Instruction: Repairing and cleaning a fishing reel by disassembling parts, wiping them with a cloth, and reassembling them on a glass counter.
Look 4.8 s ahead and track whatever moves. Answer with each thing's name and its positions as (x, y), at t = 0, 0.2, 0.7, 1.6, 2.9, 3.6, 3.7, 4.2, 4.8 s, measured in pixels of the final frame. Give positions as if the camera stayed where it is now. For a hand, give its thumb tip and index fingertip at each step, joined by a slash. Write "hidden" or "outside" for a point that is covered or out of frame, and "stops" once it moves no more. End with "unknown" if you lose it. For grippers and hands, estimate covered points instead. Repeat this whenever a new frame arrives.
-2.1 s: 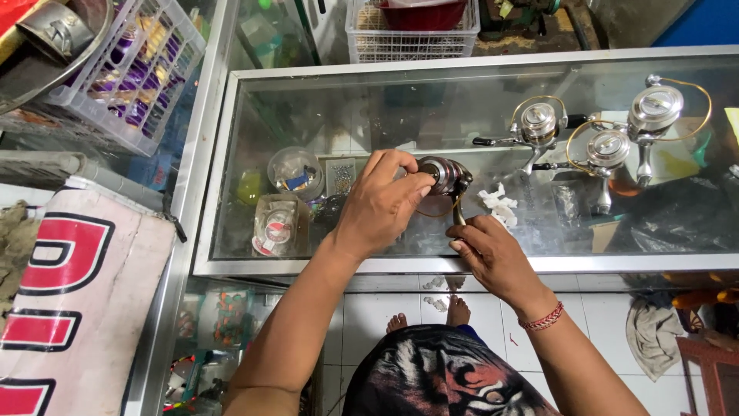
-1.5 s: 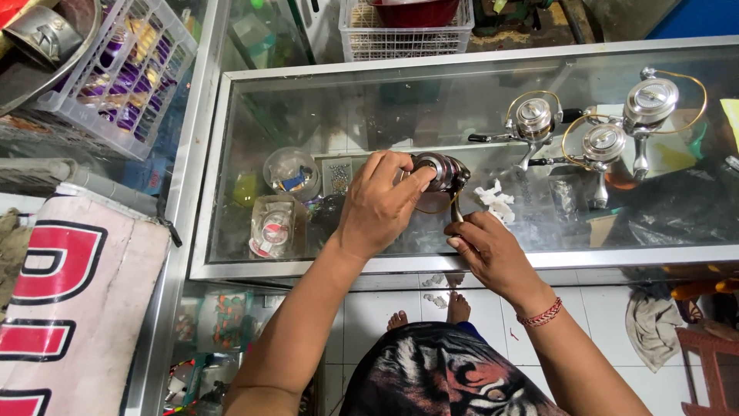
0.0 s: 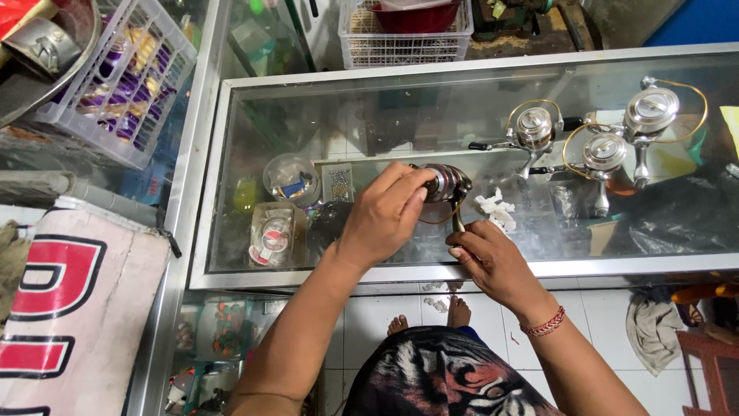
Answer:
dark spinning reel body with gold bail: (456, 188) (456, 188) (456, 187) (458, 185) (419, 172) stops
red and silver reel spool: (439, 183) (438, 182) (440, 181) (443, 180) (395, 166) stops
small round drag knob: (428, 184) (427, 182) (427, 183) (431, 180) (422, 208) (456, 213) (459, 215) (456, 209) (461, 220)
left hand: (423, 189)/(437, 175) (414, 185)/(435, 179) (434, 195)/(429, 179) (434, 191)/(435, 168) (406, 212)/(421, 194) (450, 227)/(456, 199) (455, 230)/(458, 200) (447, 217)/(455, 194) (468, 235)/(465, 208)
right hand: (450, 248)/(447, 244) (450, 249)/(447, 246) (451, 248)/(447, 244) (450, 248)/(447, 244) (484, 225)/(483, 209) (486, 225)/(479, 217) (482, 229)/(479, 220) (502, 223)/(500, 215) (479, 216)/(468, 217)

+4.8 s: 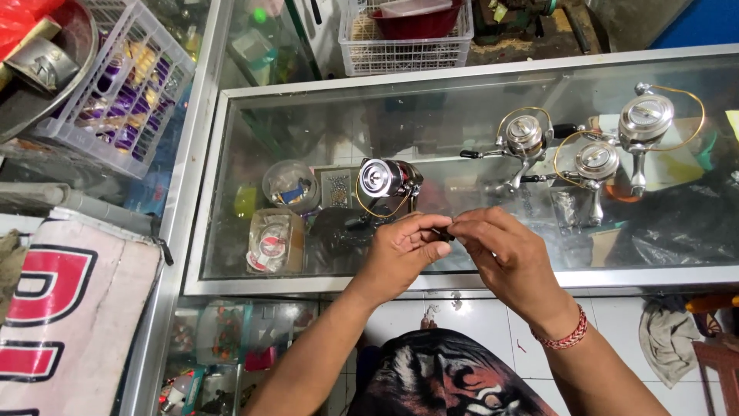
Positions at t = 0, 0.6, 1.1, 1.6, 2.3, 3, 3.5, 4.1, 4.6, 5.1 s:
small round drag knob: (443, 232) (455, 235) (452, 226) (451, 226) (418, 222) hidden hidden (393, 233) stops
crumpled white tissue: (480, 237) (469, 248) (477, 238) (472, 235) (464, 219) (474, 217) stops
left hand: (449, 248)/(448, 219) (460, 250)/(453, 219) (445, 234)/(452, 213) (459, 238)/(457, 210) (421, 232)/(418, 208) (354, 234)/(354, 231) (394, 236)/(395, 236) (395, 188)/(372, 154) (399, 187)/(374, 146) (401, 185)/(379, 145)
right hand: (459, 230)/(446, 231) (471, 242)/(464, 246) (481, 227)/(477, 222) (469, 226)/(467, 221) (472, 225)/(467, 222) (421, 240)/(416, 231) (420, 227)/(415, 222) (423, 238)/(419, 211) unknown

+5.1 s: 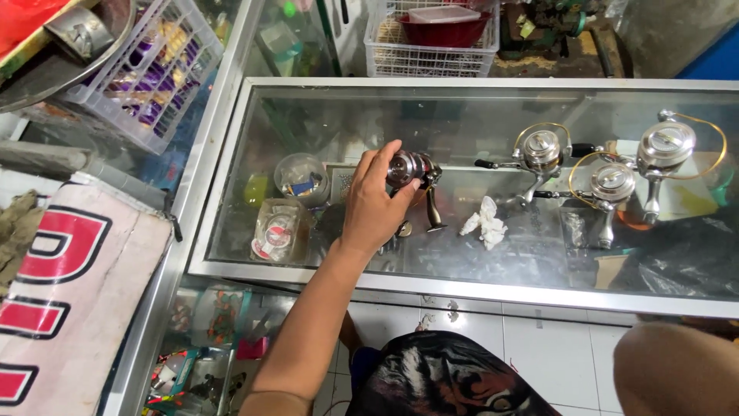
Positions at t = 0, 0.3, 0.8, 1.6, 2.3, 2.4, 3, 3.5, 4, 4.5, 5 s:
red and silver reel spool: (403, 169) (407, 169) (391, 165) (404, 218) (419, 219) (422, 219) (419, 217) (414, 240) (451, 260) (450, 257) (444, 264)
crumpled white tissue: (486, 223) (486, 223) (486, 223) (472, 223) (507, 244) (505, 240) (517, 232) (501, 244) (473, 261) (444, 317) (525, 259)
left hand: (417, 182)/(400, 141) (417, 181)/(405, 145) (399, 172)/(384, 137) (381, 202)/(408, 181) (384, 203)/(420, 184) (390, 204)/(423, 182) (438, 249)/(395, 167) (449, 242)/(431, 224) (461, 241)/(457, 246) (450, 257)/(464, 252) (474, 263)/(464, 250)

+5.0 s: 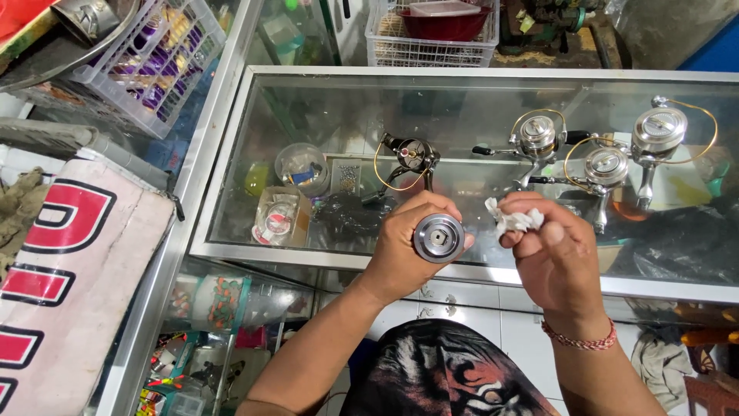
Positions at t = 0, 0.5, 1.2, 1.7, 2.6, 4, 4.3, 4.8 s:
red and silver reel spool: (439, 238) (448, 233) (456, 236) (444, 231) (447, 233) (378, 187) (371, 175) (362, 155)
crumpled white tissue: (514, 220) (491, 232) (482, 225) (454, 227) (448, 239) hidden (502, 208) (502, 208)
left hand: (469, 241)/(459, 228) (454, 225)/(455, 218) (466, 236)/(467, 230) (454, 232)/(453, 226) (457, 230)/(460, 226) (377, 191)/(388, 171) (358, 173)/(371, 154) (342, 148)/(360, 143)
right hand: (535, 225)/(511, 215) (516, 235)/(499, 228) (491, 223)/(495, 216) (467, 231)/(457, 230) (461, 247)/(448, 248) (476, 217)/(478, 201) (434, 225)/(429, 197) (428, 221)/(420, 208)

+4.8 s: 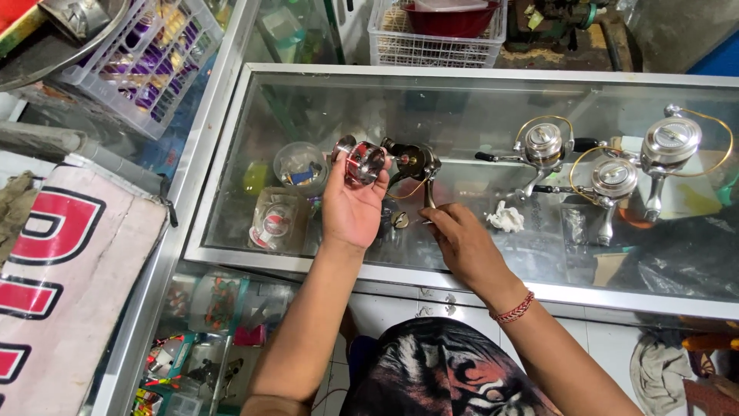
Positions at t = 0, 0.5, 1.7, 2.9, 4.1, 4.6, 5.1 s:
red and silver reel spool: (361, 161) (385, 157) (400, 158) (405, 156) stops
left hand: (341, 154)/(360, 148) (372, 154)/(360, 128) (415, 170)/(388, 139) (359, 172)/(368, 145) (390, 203)/(384, 165) (380, 192)/(377, 159) (396, 196)/(400, 118)
right hand: (429, 229)/(420, 216) (431, 229)/(420, 216) (435, 227)/(421, 217) (434, 226)/(422, 217) (463, 218)/(448, 203) (408, 241)/(396, 221) (399, 234)/(404, 224)

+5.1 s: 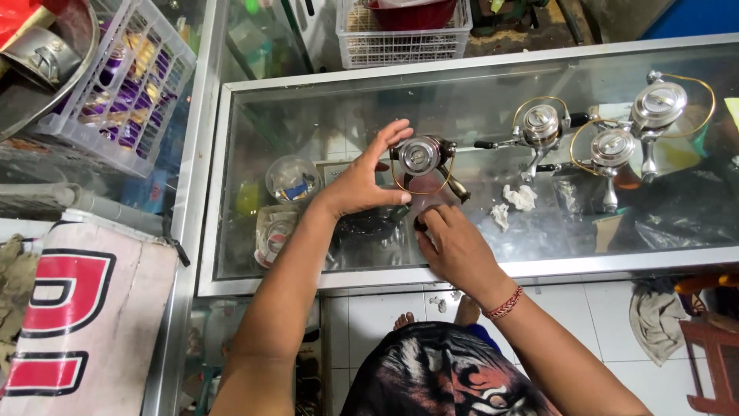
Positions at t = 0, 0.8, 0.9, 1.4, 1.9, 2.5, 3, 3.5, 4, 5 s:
dark spinning reel body with gold bail: (436, 156) (425, 185) (420, 188) (416, 185) (407, 186) stops
red and silver reel spool: (418, 155) (420, 181) (416, 185) (426, 177) (418, 175) stops
small round drag knob: (420, 222) (430, 236) (431, 235) (457, 197) (438, 178) (430, 178) (429, 179) stops
left hand: (413, 198)/(405, 120) (427, 199)/(424, 154) (425, 206)/(423, 159) (418, 193)/(408, 158) (411, 195)/(409, 158) (415, 196)/(408, 158) (418, 196)/(408, 159) (421, 198)/(408, 158) stops
right hand: (418, 234)/(421, 224) (426, 243)/(430, 233) (428, 243)/(437, 237) (455, 201)/(473, 198) (428, 189)/(440, 165) (444, 181)/(432, 167) (434, 186)/(429, 173) (433, 187)/(432, 182) (432, 190)/(426, 185) (432, 171)/(450, 176)

